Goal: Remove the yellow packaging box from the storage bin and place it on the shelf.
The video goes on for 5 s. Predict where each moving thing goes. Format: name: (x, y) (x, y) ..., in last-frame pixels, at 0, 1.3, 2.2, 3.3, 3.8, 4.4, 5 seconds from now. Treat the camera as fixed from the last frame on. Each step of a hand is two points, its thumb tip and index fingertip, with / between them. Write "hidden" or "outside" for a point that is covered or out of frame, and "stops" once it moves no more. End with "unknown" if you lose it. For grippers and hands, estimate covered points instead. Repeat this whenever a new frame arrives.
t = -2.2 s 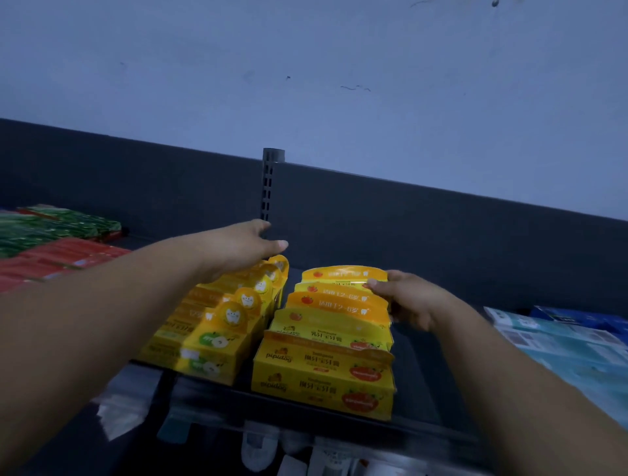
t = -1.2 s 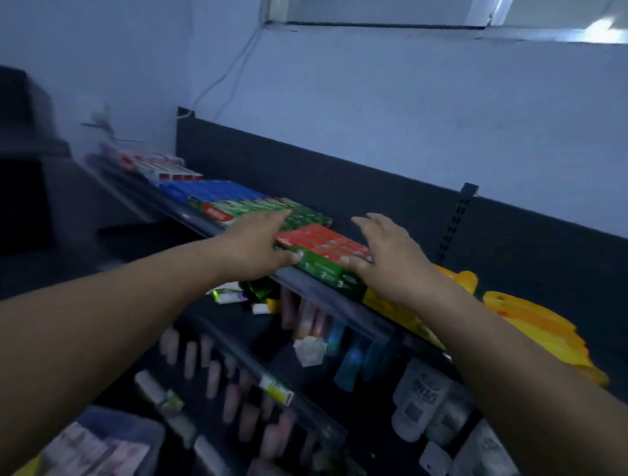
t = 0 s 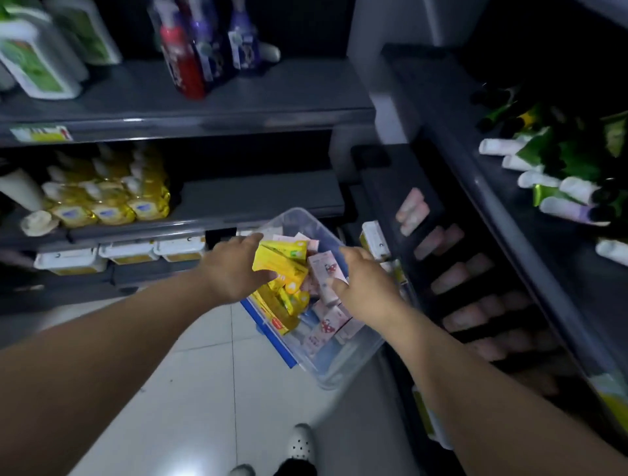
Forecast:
yellow strawberry toothpaste box: (280, 266) (272, 265) (289, 254) hidden hidden hidden hidden
yellow apple toothpaste box: (286, 249) (284, 249) (324, 230) hidden hidden hidden hidden
left hand: (277, 271)/(260, 229) (272, 291)/(270, 280) (277, 213)/(275, 216) unknown
right hand: (331, 276)/(340, 245) (281, 284)/(299, 256) (338, 249)/(325, 243) unknown

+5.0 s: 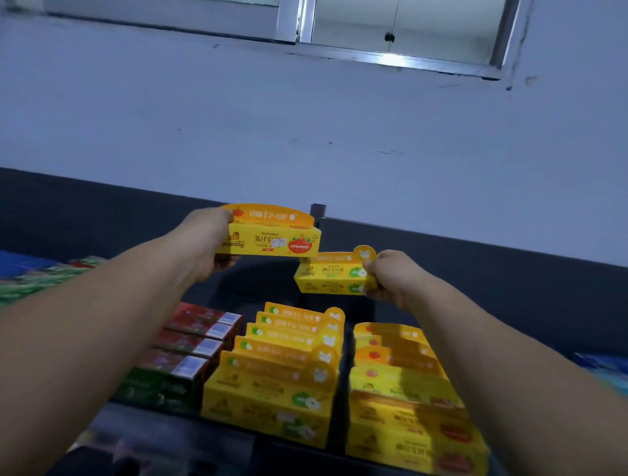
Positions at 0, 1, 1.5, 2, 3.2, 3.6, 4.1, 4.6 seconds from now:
yellow strawberry toothpaste box: (270, 232) (291, 257) (350, 261) (403, 301) (384, 327) hidden hidden hidden
yellow apple toothpaste box: (334, 273) (304, 304) (311, 306) (311, 306) (311, 306) hidden hidden hidden
left hand: (232, 213)/(238, 222) (262, 236)/(259, 246) (322, 239)/(322, 250) (341, 249)/(320, 255) (326, 287)/(298, 287) (160, 414)/(112, 314) unknown
right hand: (363, 263)/(363, 267) (342, 305)/(335, 302) (383, 262)/(381, 261) (429, 305)/(431, 295) (377, 301)/(376, 274) (221, 376)/(219, 292) unknown

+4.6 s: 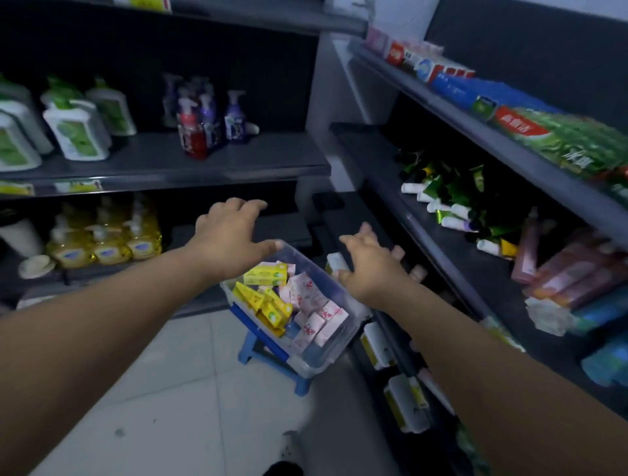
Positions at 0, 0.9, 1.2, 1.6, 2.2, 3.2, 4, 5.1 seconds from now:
yellow apple toothpaste box: (276, 307) (276, 307) (274, 306) (275, 310) (287, 284) (563, 163) outside outside
yellow apple toothpaste box: (249, 295) (249, 295) (244, 285) (242, 289) (255, 269) (467, 171) outside outside
left hand: (284, 238)/(263, 196) (268, 298)/(263, 278) (262, 310)/(262, 291) (258, 309)/(264, 293) (256, 265)/(247, 255) (467, 170)/(478, 173) outside outside
right hand: (339, 267)/(344, 234) (292, 301)/(294, 298) (282, 310)/(284, 314) (285, 313)/(281, 313) (298, 290)/(296, 291) (614, 189)/(604, 186) outside outside

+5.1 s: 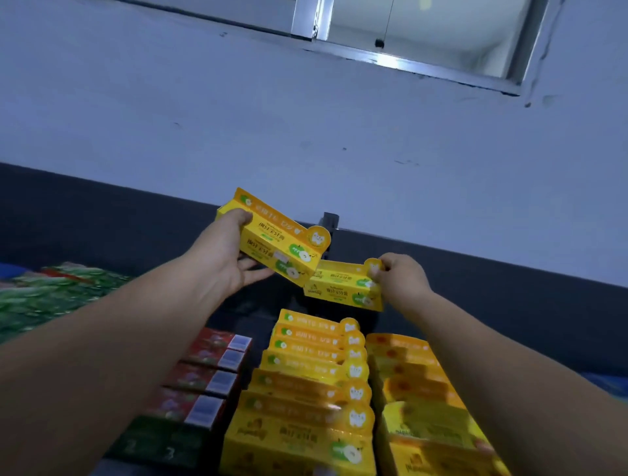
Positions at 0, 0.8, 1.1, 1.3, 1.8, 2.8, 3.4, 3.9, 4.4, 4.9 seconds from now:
yellow apple toothpaste box: (343, 285) (317, 314) (318, 314) (318, 314) (318, 314) (318, 314) hidden hidden hidden hidden
yellow apple toothpaste box: (276, 238) (276, 246) (296, 245) (311, 251) (326, 286) (337, 311) hidden hidden hidden hidden
left hand: (256, 217)/(257, 224) (261, 226)/(260, 232) (282, 229)/(283, 236) (297, 233)/(298, 243) (293, 254)/(275, 266) (316, 300)/(276, 256) outside unknown
right hand: (375, 268)/(381, 279) (355, 320)/(345, 319) (339, 233)/(325, 254) (343, 250)/(337, 256) (359, 278)/(360, 287) (365, 305)/(356, 274) outside/(112, 431) unknown

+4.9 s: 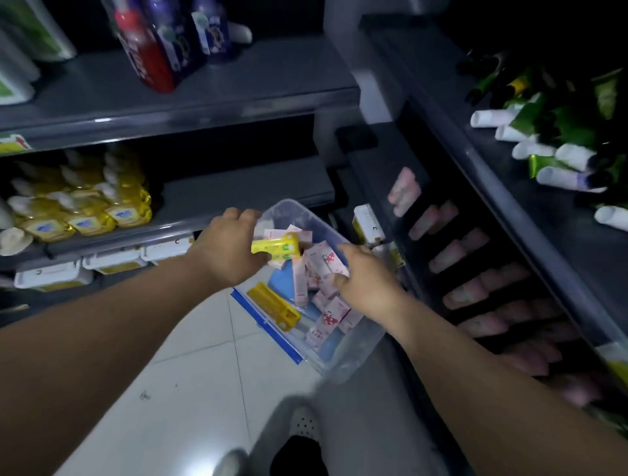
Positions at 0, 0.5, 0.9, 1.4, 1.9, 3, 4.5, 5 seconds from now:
yellow apple toothpaste box: (273, 306) (273, 306) (266, 299) (268, 299) (279, 282) hidden hidden hidden
left hand: (271, 254)/(258, 209) (262, 257)/(259, 228) (263, 264)/(267, 234) (259, 254)/(259, 249) (250, 239)/(250, 244) unknown
right hand: (337, 269)/(337, 241) (291, 298)/(298, 291) (289, 325)/(272, 297) (288, 307)/(285, 302) (306, 277)/(308, 285) unknown

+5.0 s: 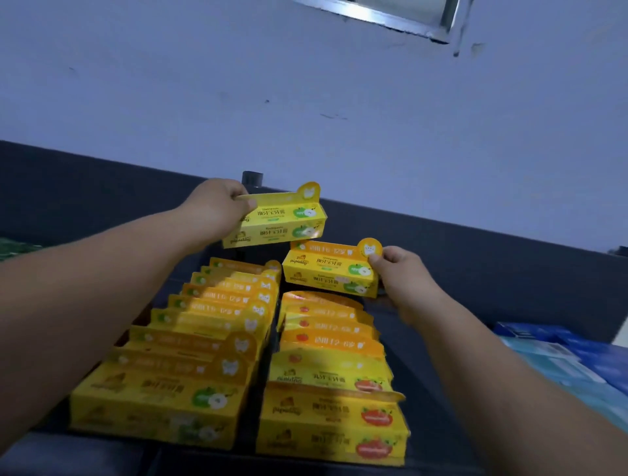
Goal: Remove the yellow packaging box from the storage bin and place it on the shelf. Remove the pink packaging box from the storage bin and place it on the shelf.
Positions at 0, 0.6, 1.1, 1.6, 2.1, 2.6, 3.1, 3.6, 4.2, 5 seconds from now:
yellow apple toothpaste box: (276, 219) (223, 182) (216, 197) (225, 221) (239, 253) (241, 254) (238, 262) (240, 264) (240, 264) hidden
yellow apple toothpaste box: (331, 269) (257, 242) (249, 257) (246, 249) (246, 249) (246, 249) (246, 249) (246, 249) (246, 249) hidden
left hand: (257, 196)/(254, 206) (201, 163)/(198, 176) (197, 178)/(197, 190) (213, 202)/(213, 212) (224, 232)/(224, 235) (221, 224)/(206, 252) (220, 231)/(206, 263) (220, 229)/(195, 225) outside/(31, 338) unknown
right hand: (370, 252)/(362, 258) (286, 222)/(285, 232) (278, 243)/(283, 244) (264, 237)/(260, 220) (277, 238)/(280, 247) (279, 244)/(280, 249) (279, 259)/(276, 264) (278, 247)/(282, 231) (185, 412)/(192, 309) unknown

